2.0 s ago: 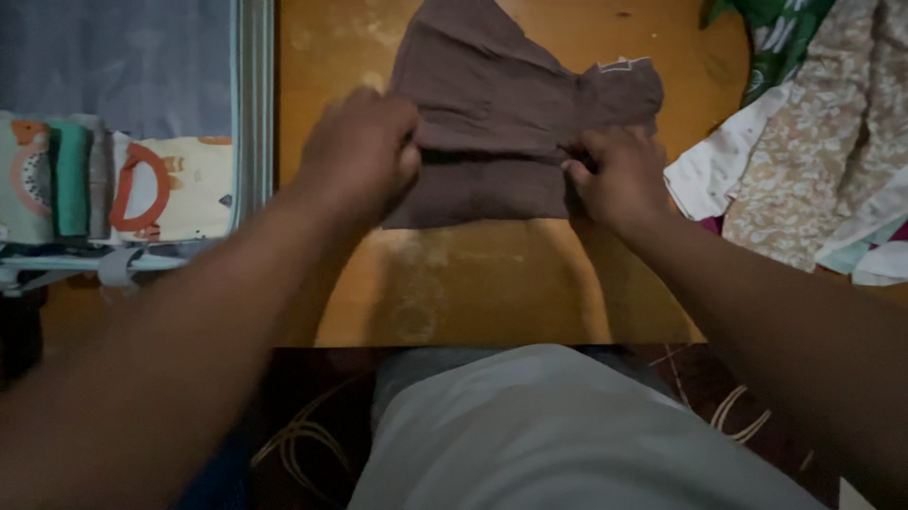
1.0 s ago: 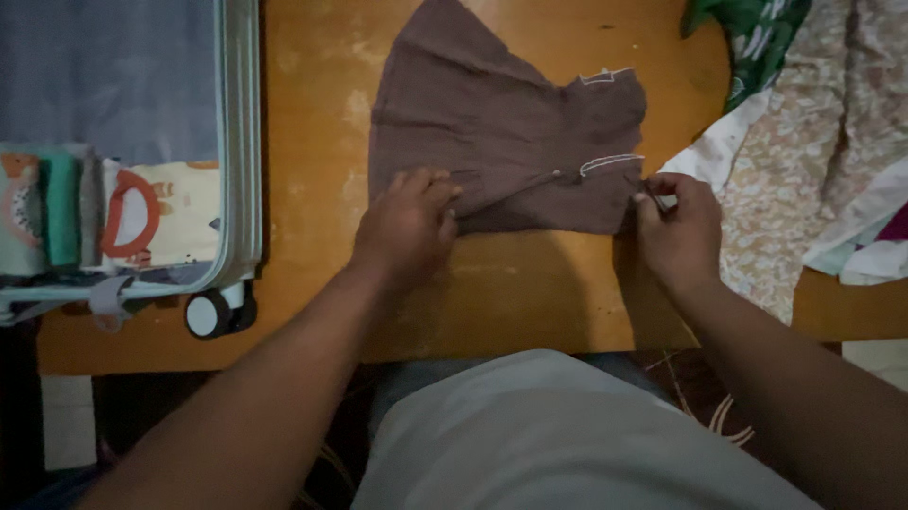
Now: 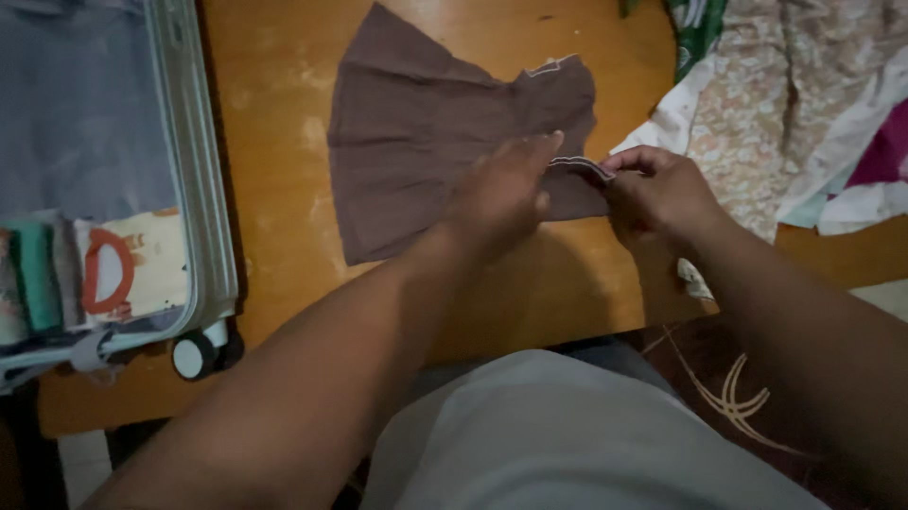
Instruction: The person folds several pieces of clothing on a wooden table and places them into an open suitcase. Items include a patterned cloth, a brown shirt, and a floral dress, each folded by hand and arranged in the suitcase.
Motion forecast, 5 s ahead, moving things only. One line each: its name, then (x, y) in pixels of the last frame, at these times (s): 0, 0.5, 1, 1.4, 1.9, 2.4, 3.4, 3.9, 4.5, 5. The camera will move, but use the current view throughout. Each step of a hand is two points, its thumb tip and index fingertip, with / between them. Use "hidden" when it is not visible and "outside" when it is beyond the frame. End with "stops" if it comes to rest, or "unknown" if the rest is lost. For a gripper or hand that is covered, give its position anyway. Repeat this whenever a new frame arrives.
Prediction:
brown buttoned dress: (457, 149) (455, 149) (461, 145) (456, 174) (470, 179) (466, 153) (460, 189) (463, 190) (448, 202) (448, 202)
left hand: (536, 196)/(551, 141) (530, 224)/(554, 199) (412, 201)/(402, 156) (378, 204)/(369, 192) (383, 101)/(348, 94) (367, 47)/(366, 25) (338, 250)/(352, 230) (424, 221)/(384, 160) (392, 322)/(380, 293) (406, 299)/(390, 282)
right hand: (615, 178)/(610, 175) (597, 186)/(594, 167) (538, 203)/(533, 157) (575, 186)/(569, 171) (570, 110)/(575, 120) (601, 91)/(600, 82) (603, 153)/(581, 144) (529, 188)/(543, 132) (488, 229)/(467, 203) (480, 219)/(470, 204)

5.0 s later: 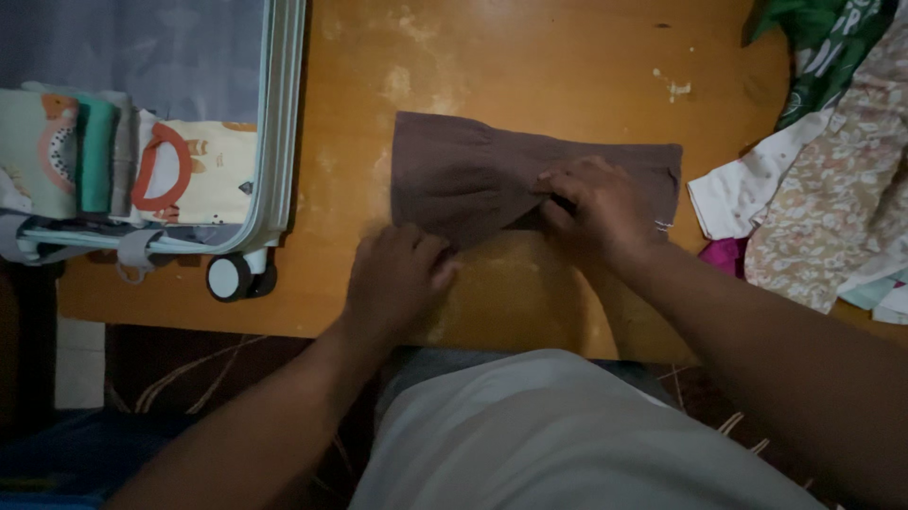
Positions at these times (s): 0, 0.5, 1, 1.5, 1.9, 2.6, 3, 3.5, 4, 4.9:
brown buttoned dress: (522, 181) (524, 178) (522, 177) (521, 174) (518, 176) (532, 180) (530, 178) (521, 170) (517, 166) (518, 160)
left hand: (455, 270)/(441, 249) (445, 263)/(441, 245) (431, 205)/(426, 199) (427, 133)/(401, 117) (424, 136)/(399, 120) (433, 163)/(394, 158) (434, 131)/(389, 125) (421, 129)/(386, 83) (458, 139)/(436, 90) (564, 235)/(590, 179)
right hand: (549, 208)/(544, 189) (555, 205)/(546, 187) (544, 197)/(544, 186) (543, 161)/(551, 158) (536, 166)/(551, 157) (602, 185)/(634, 138) (600, 183)/(633, 135) (590, 183)/(634, 135) (574, 184)/(624, 141) (624, 202)/(648, 203)

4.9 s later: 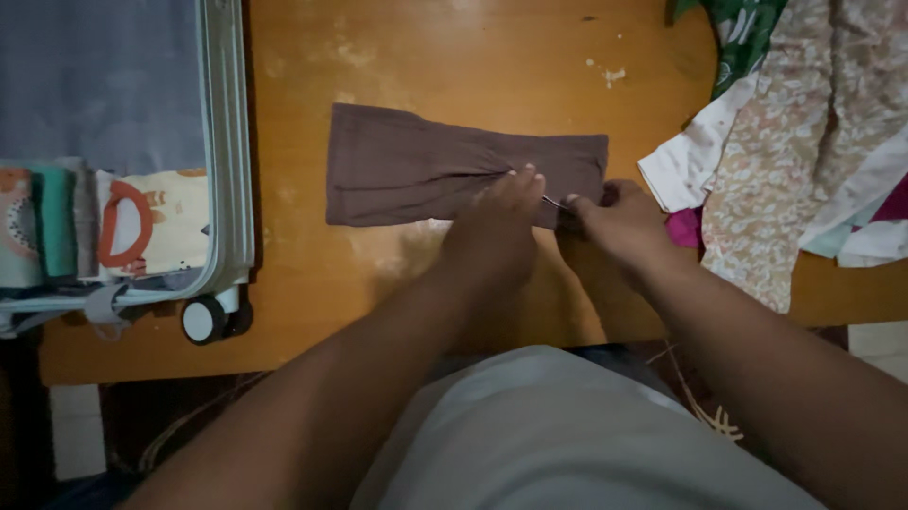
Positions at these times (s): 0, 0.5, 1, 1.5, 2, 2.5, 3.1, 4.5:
brown buttoned dress: (465, 170) (470, 172) (468, 176) (442, 172) (418, 158) (425, 163) (431, 163) (471, 157)
left hand: (519, 235)/(534, 179) (526, 247)/(538, 188) (533, 228)/(526, 176) (521, 134)/(522, 138) (464, 153)/(438, 149) (456, 181)/(430, 160) (438, 180)/(426, 171) (438, 205)/(448, 181)
right hand: (572, 196)/(598, 193) (575, 189)/(576, 206) (573, 190)/(572, 207) (542, 181)/(549, 154) (482, 208)/(479, 161) (485, 212)/(483, 153) (482, 215)/(481, 155) (498, 253)/(502, 215)

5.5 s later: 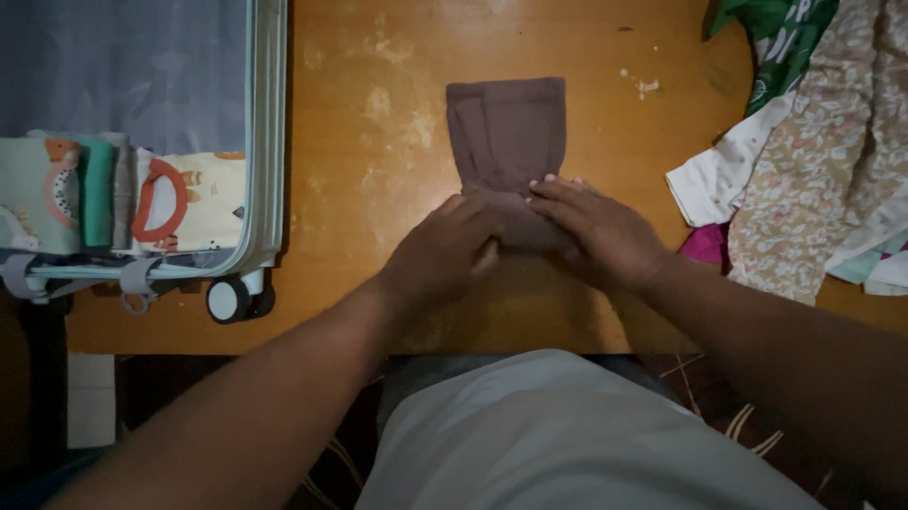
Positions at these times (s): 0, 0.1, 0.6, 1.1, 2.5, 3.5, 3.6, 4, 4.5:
brown buttoned dress: (508, 167) (509, 167) (513, 177) (516, 170) (521, 168) (517, 182) (517, 182) (526, 160) (522, 169)
left hand: (491, 251)/(496, 230) (488, 265)/(491, 216) (480, 227)/(491, 204) (484, 174)/(467, 163) (538, 236)/(545, 165) (502, 132)/(487, 135) (502, 130)/(485, 134) (551, 189)/(538, 136) (474, 164)/(456, 144)
right hand: (555, 243)/(531, 200) (557, 244)/(535, 204) (557, 212)/(554, 198) (557, 176)/(551, 179) (513, 200)/(524, 145) (510, 203)/(537, 145) (509, 203)/(536, 145) (504, 232)/(520, 157) (574, 178)/(595, 130)

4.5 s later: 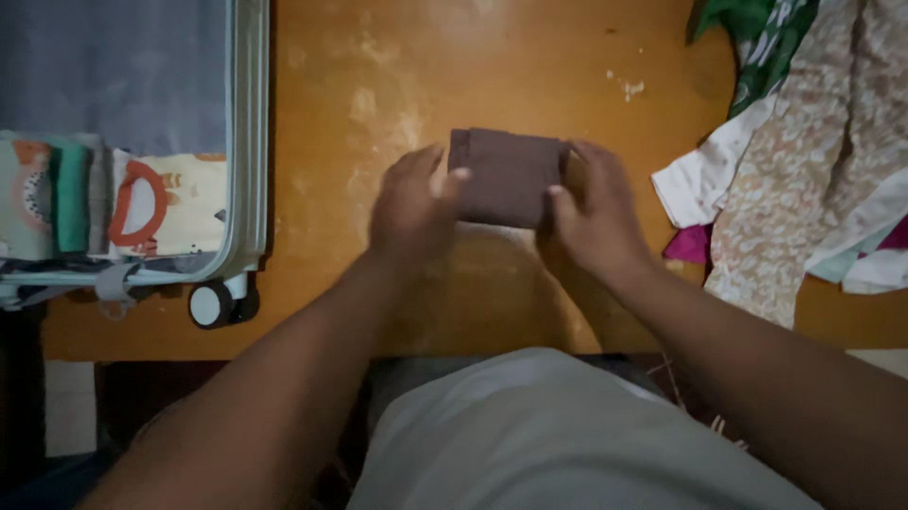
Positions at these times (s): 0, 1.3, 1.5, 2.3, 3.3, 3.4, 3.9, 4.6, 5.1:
brown buttoned dress: (506, 178) (512, 185) (512, 185) (492, 193) (223, 200) (194, 188) (119, 135) (49, 30) (33, 53)
left hand: (460, 173)/(442, 153) (476, 210)/(464, 186) (495, 239)/(511, 207) (463, 243)/(469, 218) (138, 220)/(170, 186) (110, 214)/(138, 176) (40, 164)/(59, 141) outside outside
right hand: (556, 188)/(576, 143) (536, 208)/(567, 208) (537, 203)/(562, 228) (509, 185)/(497, 178) (199, 169)/(186, 156) (160, 156)/(149, 141) (312, 119)/(339, 83) (333, 208)/(363, 102) (332, 211)/(363, 109)

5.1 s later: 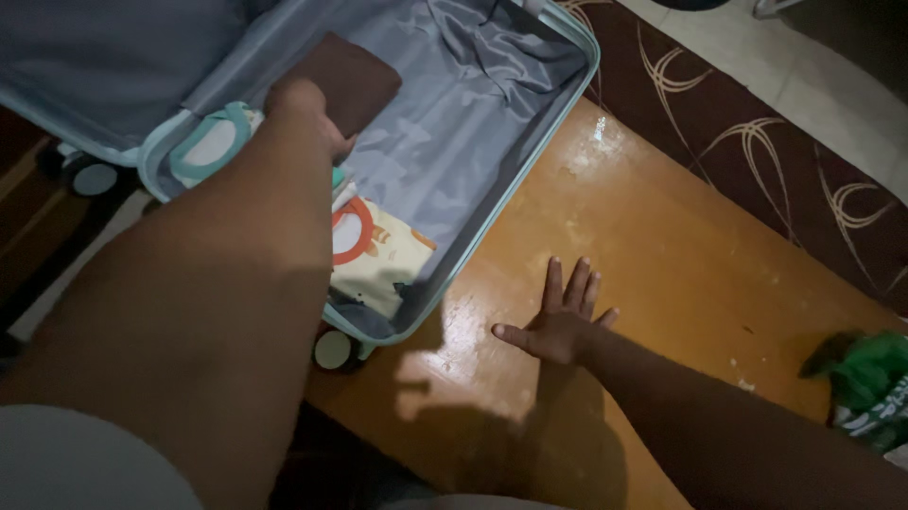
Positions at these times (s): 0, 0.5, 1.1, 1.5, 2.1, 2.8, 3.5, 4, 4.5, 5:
brown buttoned dress: (345, 85) (364, 90) (331, 94) (332, 95) (326, 107) stops
beige floral garment: (899, 456) (899, 456) (899, 456) (899, 456) (899, 456) (899, 456) outside outside (679, 391) (665, 446)
left hand: (335, 50)/(327, 36) (356, 82)/(334, 66) (366, 132)/(338, 59) (371, 136)/(326, 65) (422, 154)/(386, 91) (559, 376)/(575, 322) (557, 390)/(576, 329) (655, 390)/(630, 358) (731, 398)/(712, 399) (768, 430)/(744, 406)
right hand: (493, 334)/(557, 262) (494, 336)/(559, 264) (494, 332)/(542, 286) (493, 330)/(541, 286) (497, 331)/(560, 259) (610, 388)/(614, 344) outside outside (707, 454)/(688, 424) (722, 449)/(715, 394)

